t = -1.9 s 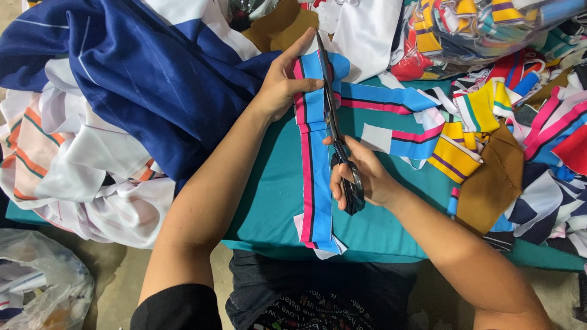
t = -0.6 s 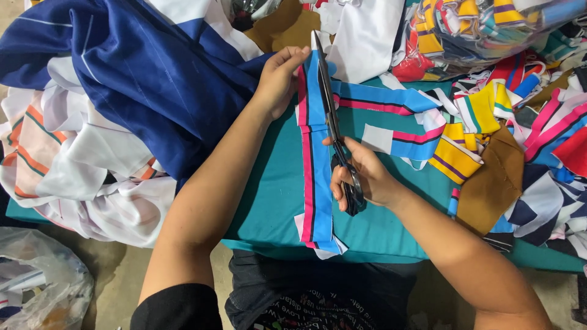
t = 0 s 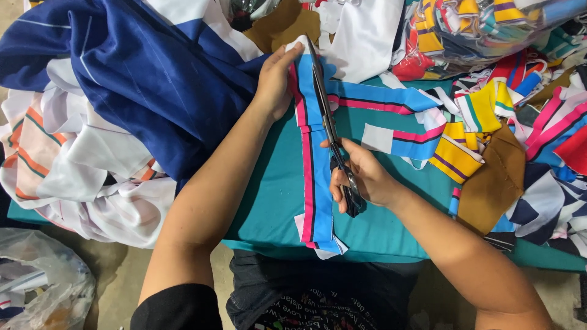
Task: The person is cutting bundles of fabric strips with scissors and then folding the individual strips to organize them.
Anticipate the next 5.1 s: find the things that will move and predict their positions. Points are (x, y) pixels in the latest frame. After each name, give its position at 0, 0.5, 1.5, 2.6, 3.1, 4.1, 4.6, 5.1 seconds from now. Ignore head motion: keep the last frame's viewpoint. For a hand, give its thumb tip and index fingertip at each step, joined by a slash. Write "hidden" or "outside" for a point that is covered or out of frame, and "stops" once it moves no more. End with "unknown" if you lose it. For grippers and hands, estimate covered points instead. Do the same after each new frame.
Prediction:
left hand: (302, 46)/(303, 53) (307, 48)/(311, 53) (308, 48)/(319, 53) (309, 49)/(321, 50) (307, 48)/(306, 60) (312, 51)/(319, 54) (315, 52)/(326, 55) (314, 52)/(322, 59)

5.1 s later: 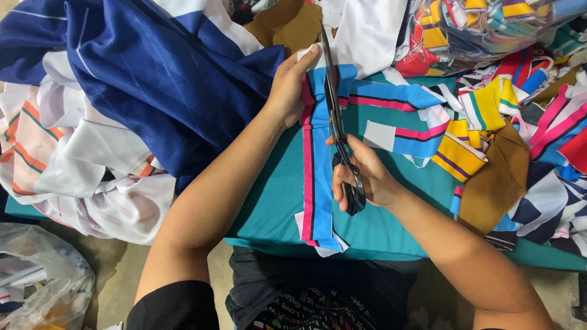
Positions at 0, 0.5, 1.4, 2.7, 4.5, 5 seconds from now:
large black tailor scissors: (338, 135) (339, 135) (336, 134) (355, 120) (373, 114) (373, 114)
blue and pink fabric strip with white ends: (316, 147) (316, 147) (316, 147) (317, 153) (315, 186) (316, 206)
left hand: (318, 47)/(326, 54) (317, 46)/(319, 56) (319, 47)/(322, 56) (335, 65)/(332, 76) (345, 133)/(341, 128) (332, 184)/(329, 173)
right hand: (337, 171)/(325, 147) (338, 171)/(326, 146) (335, 173)/(324, 146) (341, 145)/(347, 103) (433, 210)/(445, 160) (432, 189)/(440, 166)

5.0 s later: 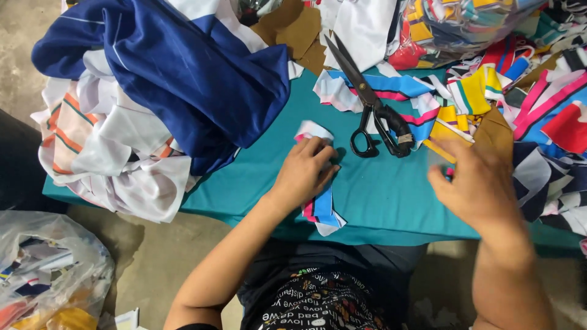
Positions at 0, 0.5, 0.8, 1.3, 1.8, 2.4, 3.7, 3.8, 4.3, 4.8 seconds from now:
blue and pink fabric strip with white ends: (321, 188) (321, 193) (322, 196) (337, 148) (359, 122) (365, 120) (384, 97) (388, 95) (393, 103) (375, 120)
left hand: (336, 168)/(333, 157) (335, 169)/(331, 166) (337, 167)/(330, 167) (359, 78)/(349, 84) (318, 65)/(310, 74) (347, 106)/(341, 106) (347, 109)/(356, 75) (348, 111)/(353, 83) (365, 120)/(369, 116) (354, 123)/(359, 122)
right hand: (428, 167)/(434, 147) (418, 158)/(400, 135) (419, 148)/(410, 118) (339, 112)/(328, 90) (370, 91)/(362, 97) (378, 86)/(376, 102) (386, 97)/(381, 88) (390, 92)/(384, 82) (402, 84)/(381, 101) (371, 110)/(359, 131)

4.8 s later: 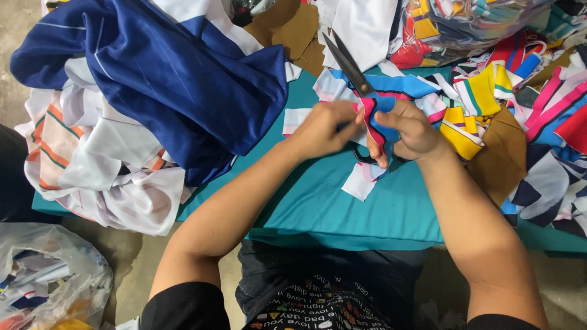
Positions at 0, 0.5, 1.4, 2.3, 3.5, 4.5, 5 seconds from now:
blue and pink fabric strip with white ends: (380, 124) (353, 98) (326, 98) (348, 122) (335, 106) (354, 102) (356, 96)
left hand: (358, 126)/(363, 126) (347, 98)/(335, 70) (294, 61)/(283, 70) (328, 89)/(336, 70) (310, 85)/(305, 89) (332, 111)/(333, 103) (319, 95)/(326, 91)
right hand: (376, 114)/(364, 136) (356, 103)/(355, 97) (356, 117)/(362, 125) (356, 117)/(351, 123) (348, 122)/(348, 117) (383, 91)/(384, 89) (384, 88)/(387, 84)

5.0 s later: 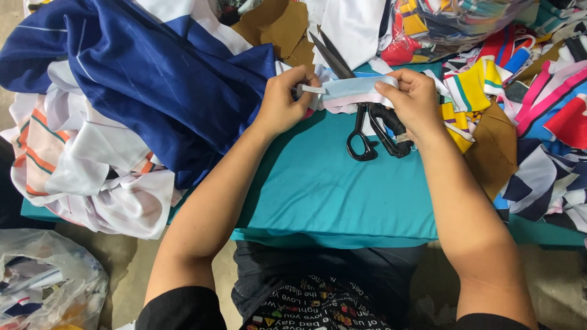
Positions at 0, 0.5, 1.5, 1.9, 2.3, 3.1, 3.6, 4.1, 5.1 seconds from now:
blue and pink fabric strip with white ends: (349, 93) (351, 95) (338, 110) stops
left hand: (311, 92)/(317, 88) (330, 113)/(332, 108) (337, 109)/(339, 106) (337, 109)/(339, 104) (336, 111)/(338, 103) (335, 113)/(336, 106) (336, 113)/(336, 107) (336, 113)/(337, 105) (338, 114)/(341, 104)
right hand: (376, 84)/(379, 80) (370, 86)/(375, 81) (347, 107)/(346, 101) (347, 107)/(346, 101) (348, 109)/(346, 100) (347, 110)/(345, 102) (348, 110)/(346, 102) (347, 111)/(345, 101) (349, 106)/(347, 104)

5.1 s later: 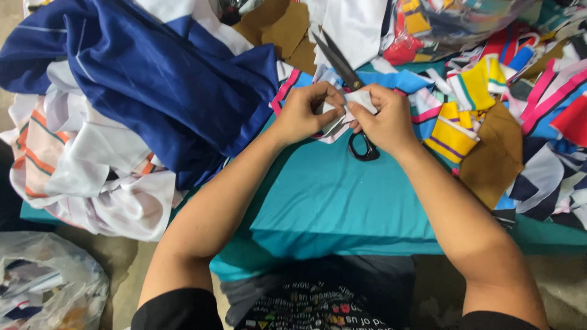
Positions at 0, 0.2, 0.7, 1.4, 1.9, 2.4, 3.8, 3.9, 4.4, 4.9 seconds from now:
right hand: (351, 106)/(349, 105) (352, 106)/(348, 104) (352, 106)/(347, 104) (351, 106)/(347, 104) (351, 107)/(347, 104) (351, 106)/(347, 103) (349, 106)/(345, 105) (349, 106)/(345, 105) (351, 105)/(347, 104) (387, 111)/(379, 96)

